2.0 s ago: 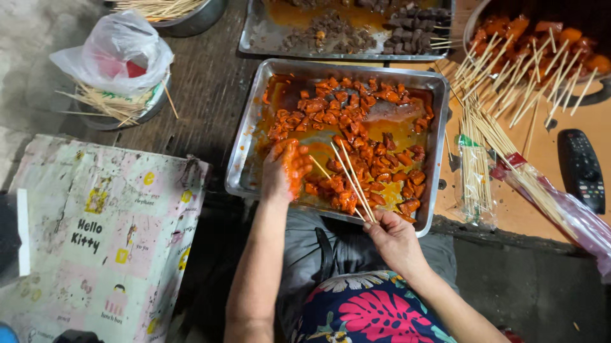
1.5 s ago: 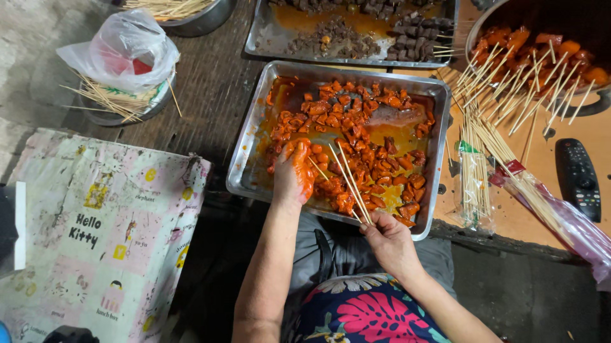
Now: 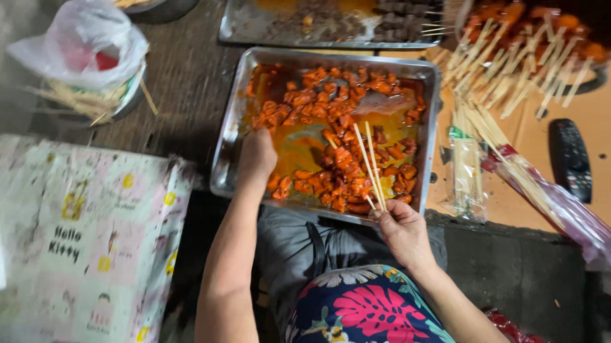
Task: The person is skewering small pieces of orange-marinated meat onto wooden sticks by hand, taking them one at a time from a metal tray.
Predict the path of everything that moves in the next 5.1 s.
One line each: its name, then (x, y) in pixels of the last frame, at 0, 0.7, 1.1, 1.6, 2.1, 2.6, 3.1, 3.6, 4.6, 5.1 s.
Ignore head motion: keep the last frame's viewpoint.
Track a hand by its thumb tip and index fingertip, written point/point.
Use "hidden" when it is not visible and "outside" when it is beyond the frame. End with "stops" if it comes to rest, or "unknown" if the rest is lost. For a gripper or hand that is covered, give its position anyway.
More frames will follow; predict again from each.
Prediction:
wooden skewer: (349, 171) (336, 186) (333, 188) (334, 182) (516, 99) (559, 60) hidden hidden hidden hidden
wooden skewer: (368, 167) (350, 181) (343, 179) (348, 175) (522, 153) outside outside outside (340, 183) (337, 190)
wooden skewer: (376, 166) (356, 179) (349, 179) (354, 173) (526, 154) outside outside outside (343, 180) (339, 187)
orange marinated meat piece: (261, 129) (301, 151) (303, 157) (316, 161) (524, 55) hidden hidden hidden hidden hidden
left hand: (268, 140)/(269, 139) (296, 146)/(296, 138) (302, 152)/(302, 144) (296, 150)/(301, 140) (294, 174)/(291, 165) (297, 175)/(295, 165) (288, 139)/(285, 123) (306, 116)/(311, 104) (306, 125)/(309, 117) (302, 137)/(304, 128)
right hand: (377, 212)/(374, 212) (366, 223)/(363, 220) (361, 224)/(358, 221) (361, 220)/(358, 218) (504, 163)/(503, 161) (591, 57)/(592, 55) (575, 136)/(564, 129) outside (372, 218)/(372, 216) (364, 224)/(366, 225)

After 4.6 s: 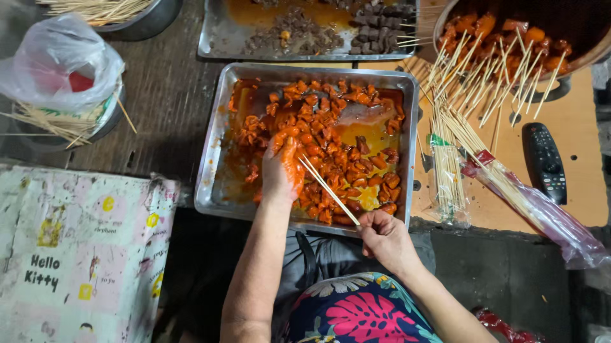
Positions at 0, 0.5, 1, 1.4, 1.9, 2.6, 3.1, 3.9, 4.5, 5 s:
wooden skewer: (328, 192) (325, 200) (320, 204) (319, 206) (318, 206) (317, 196) (361, 177) (345, 184) (332, 193) (326, 201)
wooden skewer: (331, 190) (327, 197) (327, 195) (326, 194) (332, 193) (333, 187) (382, 171) (363, 176) (347, 184) (340, 187)
orange marinated meat piece: (292, 148) (288, 158) (285, 165) (288, 169) (288, 171) (315, 190) (366, 187) (351, 194) (338, 202) (330, 207)
orange marinated meat piece: hidden hidden hidden hidden hidden hidden hidden hidden (297, 150) (299, 166)
left hand: (291, 137)/(294, 129) (288, 150)/(290, 140) (277, 153)/(280, 146) (286, 160)/(288, 151) (282, 158)/(289, 152) (312, 182)/(317, 179) (298, 144)/(305, 136) (299, 157)/(300, 152) (294, 141)/(296, 136) (296, 158)/(297, 151)
right hand: (361, 226)/(361, 225) (353, 233)/(356, 234) (344, 238)/(342, 237) (341, 236)/(338, 238) (341, 236)/(342, 237) (342, 231)/(343, 235) (381, 216)/(380, 219) (366, 221)/(366, 226) (356, 226)/(358, 231) (346, 233)/(347, 236)

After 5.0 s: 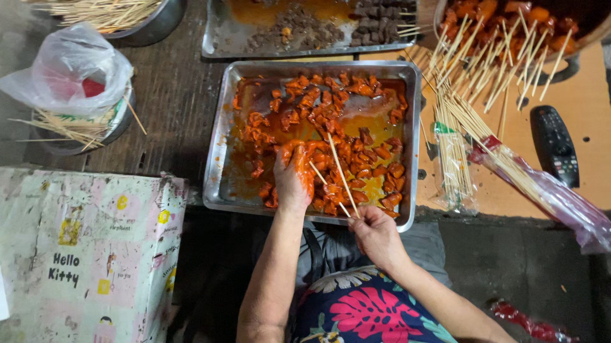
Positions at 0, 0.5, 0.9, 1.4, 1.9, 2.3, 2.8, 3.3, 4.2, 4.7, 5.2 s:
wooden skewer: (330, 190) (345, 185) (379, 175) (353, 182) (341, 189) (338, 190) (337, 187) (406, 164) (416, 160) (380, 172) (353, 187)
wooden skewer: (344, 175) (360, 175) (398, 166) (370, 175) (354, 178) (354, 179) (350, 176) (430, 163) (441, 154) (404, 165) (372, 177)
orange marinated meat piece: (334, 195) (352, 196) (386, 186) (360, 192) (348, 198) (347, 199) (344, 196) (412, 178) (422, 174) (389, 185) (362, 198)
orange marinated meat piece: (303, 155) (342, 181) (376, 171) (349, 180) (338, 186) (337, 189) (370, 177) (406, 164) (416, 161) (380, 172) (352, 187)
orange marinated meat piece: hidden hidden hidden (307, 148) (305, 149) (306, 155) (323, 170) (399, 149) (410, 144) (371, 159) (342, 175)
left hand: (299, 148)/(299, 141) (319, 173)/(318, 159) (322, 165)/(327, 157) (312, 146)/(313, 141) (302, 141)/(306, 136) (306, 146)/(311, 141) (311, 165)/(309, 157) (329, 167)/(330, 164) (341, 174)/(344, 169) (332, 163)/(332, 156) (312, 144)/(312, 136)
right hand: (351, 220)/(352, 223) (373, 220)/(371, 223) (400, 212)/(400, 217) (381, 216)/(380, 220) (370, 223)/(368, 223) (366, 221)/(364, 224) (363, 219)/(363, 223) (427, 205)/(425, 210) (433, 202)/(432, 206) (404, 213)/(403, 216) (384, 222)/(382, 224)

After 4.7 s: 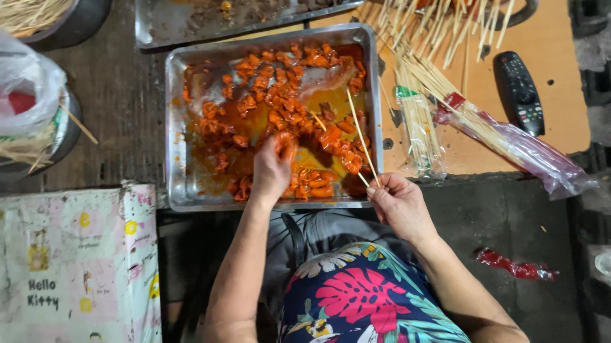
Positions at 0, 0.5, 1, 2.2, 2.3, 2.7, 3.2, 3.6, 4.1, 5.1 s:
wooden skewer: (341, 150) (316, 170) (306, 177) outside outside outside hidden hidden hidden hidden
wooden skewer: (364, 139) (333, 157) (319, 159) outside outside outside (554, 58) (421, 114) (320, 157) (300, 177)
orange marinated meat piece: (351, 162) (327, 180) (315, 185) hidden hidden hidden hidden hidden hidden hidden
orange marinated meat piece: (341, 150) (314, 170) hidden hidden hidden hidden hidden hidden hidden hidden
orange marinated meat piece: (329, 137) (302, 159) hidden hidden hidden hidden hidden hidden hidden hidden
orange marinated meat piece: (285, 142) (273, 136) (275, 148) outside outside hidden hidden hidden hidden hidden
orange marinated meat piece: hidden hidden hidden hidden hidden hidden hidden hidden (253, 135) (256, 149)
left hand: (292, 148)/(291, 140) (264, 132)/(262, 123) (268, 141)/(267, 135) (277, 172)/(275, 161) (277, 173)/(275, 160) (276, 170)/(273, 156) (264, 126)/(260, 112) (279, 115)/(286, 105) (257, 138)/(258, 126) (240, 148)/(244, 135)
right hand: (370, 189)/(370, 192) (352, 201)/(350, 203) (335, 204)/(335, 206) (501, 36)/(508, 42) (519, 2)/(523, 4) outside (496, 95)/(491, 89) (416, 172)/(409, 179) (351, 196)/(347, 201) (334, 207)/(330, 213)

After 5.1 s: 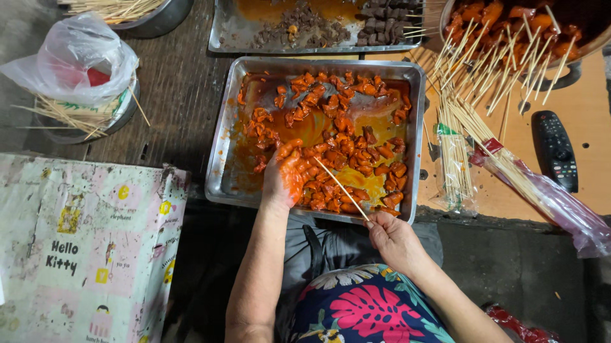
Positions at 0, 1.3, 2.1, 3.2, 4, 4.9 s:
wooden skewer: (342, 190) (323, 190) (328, 187) (332, 200) (400, 179) (441, 164)
orange marinated meat piece: (306, 155) (317, 175) (309, 167) (304, 175) hidden hidden
left hand: (293, 152)/(298, 141) (309, 175)/(318, 163) (314, 170)/(312, 157) (310, 171)/(300, 156) (329, 158)/(332, 152) (389, 209)/(402, 190)
right hand: (370, 225)/(364, 230) (346, 224)/(339, 229) (353, 223)/(347, 227) (356, 231)/(351, 235) (423, 222)/(415, 225) (449, 215)/(440, 216)

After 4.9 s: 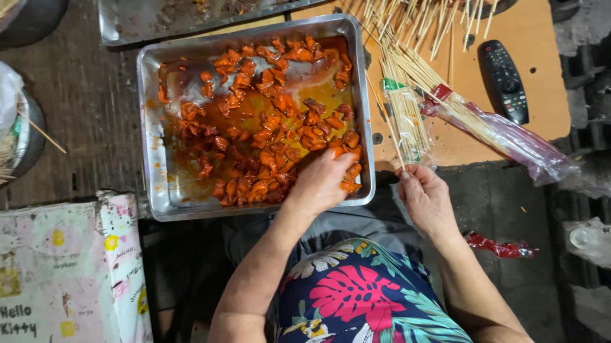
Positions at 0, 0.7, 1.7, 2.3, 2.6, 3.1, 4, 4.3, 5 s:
wooden skewer: (386, 122) (353, 142) (298, 177) (294, 182) (285, 172) (324, 151) (293, 172) (290, 172) (285, 176)
orange marinated meat piece: hidden (291, 123) (259, 143) (262, 151) (283, 173) (329, 157) (298, 177) (297, 179) (289, 179)
orange marinated meat piece: hidden hidden hidden hidden hidden hidden (240, 132) (239, 133) (242, 146)
left hand: (341, 184)/(350, 162) (300, 127)/(299, 120) (254, 136)/(262, 128) (255, 144)/(264, 136) (281, 167)/(295, 164) (266, 104)/(265, 78) (234, 119)/(240, 108) (235, 124)/(235, 114) (229, 134)/(235, 124)
right hand: (404, 174)/(396, 177) (378, 183)/(371, 188) (328, 210)/(323, 216) (318, 211)/(313, 216) (313, 208)/(309, 214) (350, 192)/(344, 197) (327, 204)/(323, 211) (323, 203)/(319, 212) (316, 206)/(312, 213)

